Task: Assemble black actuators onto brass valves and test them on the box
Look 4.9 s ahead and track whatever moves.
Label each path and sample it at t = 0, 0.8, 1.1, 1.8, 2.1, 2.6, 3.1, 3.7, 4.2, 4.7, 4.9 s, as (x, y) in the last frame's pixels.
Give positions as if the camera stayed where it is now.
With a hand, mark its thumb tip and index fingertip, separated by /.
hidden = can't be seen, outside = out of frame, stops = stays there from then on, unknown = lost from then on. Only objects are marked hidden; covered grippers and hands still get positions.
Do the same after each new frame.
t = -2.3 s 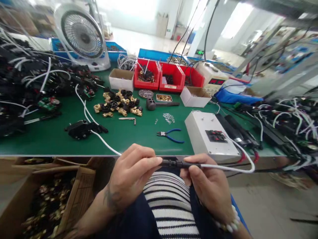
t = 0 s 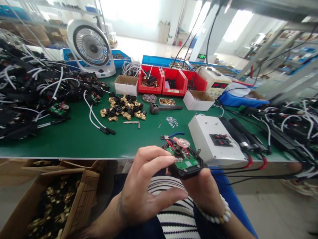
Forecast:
black actuator with white cable: (185, 160) (178, 165) (179, 167) (152, 145) (145, 130) stops
brass valve with black collar: hidden hidden hidden hidden hidden (161, 155) (164, 162) (162, 166) (158, 168) (162, 170) (164, 169)
left hand: (184, 190)/(176, 158) (160, 160)/(166, 149) (163, 161)/(169, 153) (116, 118)/(110, 109) (118, 121)/(115, 113) (175, 161)/(159, 148) (151, 149)/(158, 150) (150, 160)/(152, 158) (147, 155)/(148, 161) (117, 154)/(116, 158) (124, 137)/(124, 139)
right hand: (206, 164)/(175, 142) (192, 147)/(162, 171) (195, 150)/(162, 174) (155, 152)/(153, 140) (151, 151)/(157, 133) (158, 166)/(158, 147) (161, 178)/(162, 156) (159, 175)/(159, 158) (154, 183)/(156, 162) (160, 182)/(159, 160) (161, 181)/(161, 158)

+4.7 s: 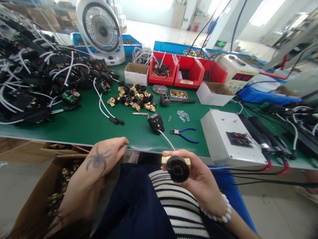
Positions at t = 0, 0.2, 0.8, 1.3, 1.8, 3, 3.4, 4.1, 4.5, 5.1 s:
black actuator with white cable: (156, 123) (156, 123) (164, 125) (173, 137) hidden (178, 133) (196, 145) (163, 134) stops
brass valve with black collar: (177, 166) (179, 166) (174, 153) (175, 161) (175, 160) (187, 156) (204, 173) (169, 145) stops
left hand: (126, 145)/(125, 148) (134, 128)/(133, 130) (166, 132)/(161, 123) (166, 140)/(171, 115) unknown
right hand: (173, 179)/(174, 156) (175, 177)/(175, 154) (180, 156)/(173, 146) (183, 161)/(172, 149) (181, 166)/(174, 148) (211, 144)/(190, 135) (227, 127)/(198, 130) (217, 117)/(219, 117) (186, 119)/(187, 119) (181, 117)/(179, 117)

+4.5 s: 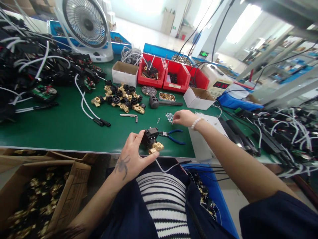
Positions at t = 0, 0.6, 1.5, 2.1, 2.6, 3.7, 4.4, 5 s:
black actuator with white cable: (151, 136) (149, 137) (156, 147) (149, 143) (149, 144) (156, 147) (153, 146) (148, 137)
brass valve with black collar: (156, 147) (155, 147) (168, 166) (157, 154) (158, 156) (165, 165) (163, 162) (155, 148)
small metal retaining clip: hidden (168, 118) (163, 149) (154, 142) (154, 143) hidden hidden (151, 139)
small metal retaining clip: hidden hidden hidden hidden (164, 118) (160, 152) (158, 146) hidden
left hand: (156, 151)/(147, 131) (156, 152)/(147, 132) (167, 168)/(156, 133) (158, 157)/(148, 130) (159, 160)/(148, 131) (165, 169)/(156, 134) (163, 166)/(155, 132) (157, 151)/(149, 129)
right hand: (174, 121)/(175, 121) (169, 119)/(168, 119) (168, 145)/(165, 147) (170, 122)/(170, 121) (166, 119)/(165, 119) (166, 149)/(162, 151) (165, 143)/(161, 148) (172, 140)/(170, 133)

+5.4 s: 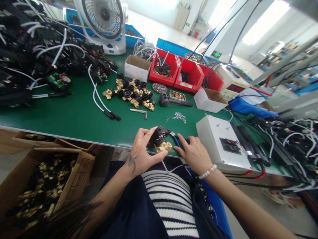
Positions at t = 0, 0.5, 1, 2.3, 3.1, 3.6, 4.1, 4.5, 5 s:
black actuator with white cable: (159, 135) (160, 137) (160, 138) (162, 137) (163, 137) (162, 138) (162, 137) (164, 138) (161, 143)
brass valve with black collar: (164, 147) (164, 149) (164, 150) (164, 150) (164, 150) (164, 151) (164, 151) (166, 152) (167, 154)
blue-handled pliers: (177, 140) (242, 120) (183, 145) (236, 124) (260, 118) (181, 143) (187, 137) (186, 138) (184, 140)
left hand: (164, 151)/(157, 127) (165, 153)/(159, 128) (165, 154)/(161, 129) (164, 154)/(163, 130) (165, 153)/(163, 129) (165, 155)/(163, 131) (164, 155)/(162, 130) (166, 155)/(164, 131) (167, 157)/(167, 134)
right hand: (175, 145)/(178, 136) (204, 133)/(206, 126) (190, 143)/(187, 138) (205, 131)/(205, 127) (209, 128)/(211, 125) (196, 137)/(194, 134) (185, 141)/(185, 138) (172, 140)/(172, 137) (170, 143)/(161, 144)

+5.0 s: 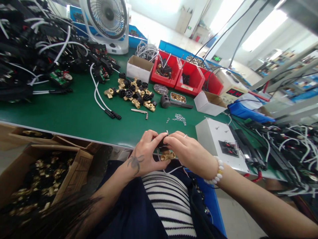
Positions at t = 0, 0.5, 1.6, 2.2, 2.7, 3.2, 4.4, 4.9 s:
black actuator with white cable: (161, 143) (163, 139) (163, 138) (163, 140) (166, 139) (167, 139) (165, 138) (167, 140)
dark gray mallet: (171, 102) (170, 102) (268, 110) (185, 143) (243, 125) (223, 130) (183, 142) (208, 135)
left hand: (167, 158)/(167, 135) (167, 156)/(166, 132) (169, 154)/(163, 131) (170, 154)/(165, 131) stops
right hand: (170, 144)/(161, 144) (179, 103)/(176, 96) (247, 140)/(227, 157) (207, 154)/(216, 171) (230, 148)/(223, 167) (219, 150)/(218, 168) (198, 153)/(210, 170) (211, 146)/(215, 166)

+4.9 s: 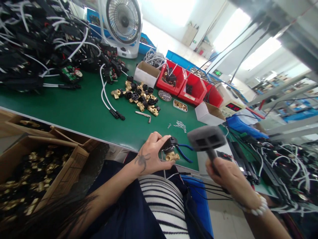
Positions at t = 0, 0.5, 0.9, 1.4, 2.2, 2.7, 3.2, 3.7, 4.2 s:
dark gray mallet: (209, 144) (226, 141) (188, 147) (176, 126) (177, 120) (185, 148) (199, 147) (235, 139) (186, 149)
right hand: (211, 155)/(212, 175) (214, 154)/(213, 176) (202, 158)/(207, 177) (171, 149)/(169, 136) (167, 145)/(167, 136) (202, 157)/(205, 171) (208, 160)/(214, 174) (217, 154)/(218, 172) (200, 159)/(209, 173)

